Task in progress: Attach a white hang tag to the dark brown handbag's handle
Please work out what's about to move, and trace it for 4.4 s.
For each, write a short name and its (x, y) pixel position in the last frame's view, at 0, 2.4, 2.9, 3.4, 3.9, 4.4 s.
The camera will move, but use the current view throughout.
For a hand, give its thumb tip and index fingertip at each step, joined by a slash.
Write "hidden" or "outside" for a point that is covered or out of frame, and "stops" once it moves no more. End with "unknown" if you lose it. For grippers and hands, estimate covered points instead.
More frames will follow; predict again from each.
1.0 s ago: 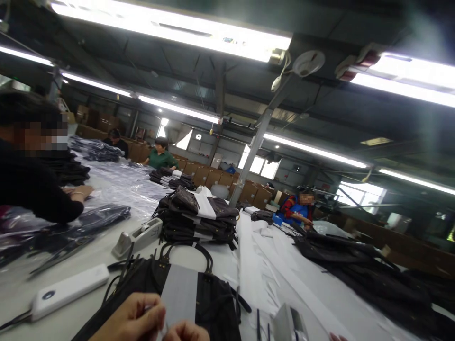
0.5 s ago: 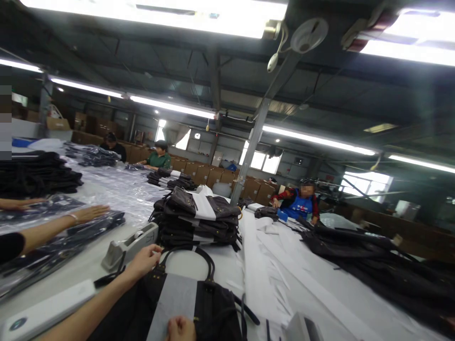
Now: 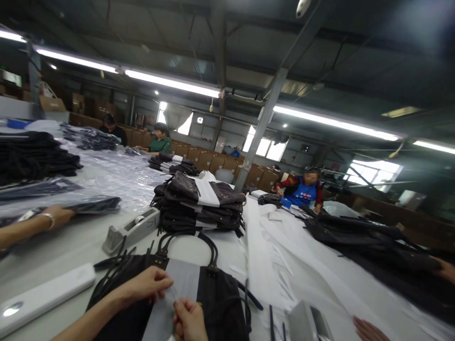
white hang tag: (171, 337) (139, 301) (141, 299) (146, 280) stops
right hand: (179, 299)/(175, 308) (157, 255)/(153, 264) unknown

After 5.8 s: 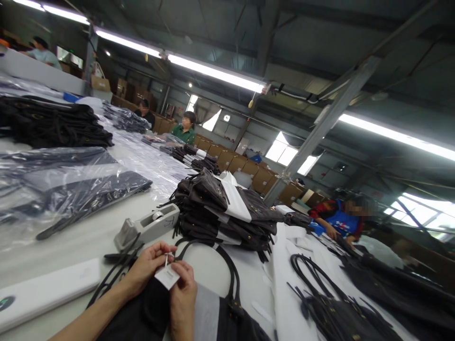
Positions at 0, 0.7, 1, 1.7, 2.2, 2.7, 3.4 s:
white hang tag: (167, 277) (173, 273) (169, 271) (149, 268) (139, 327) (141, 331) (141, 331)
left hand: (173, 255)/(168, 253) (174, 259)/(172, 238) (170, 271)/(177, 252) (146, 253)/(156, 253) (145, 316)/(171, 302) (172, 273)/(165, 275) (170, 268)/(169, 270)
right hand: (170, 273)/(171, 264) (175, 265)/(171, 275) (163, 272)/(160, 280) (191, 267)/(196, 259) (188, 267)/(188, 259) stops

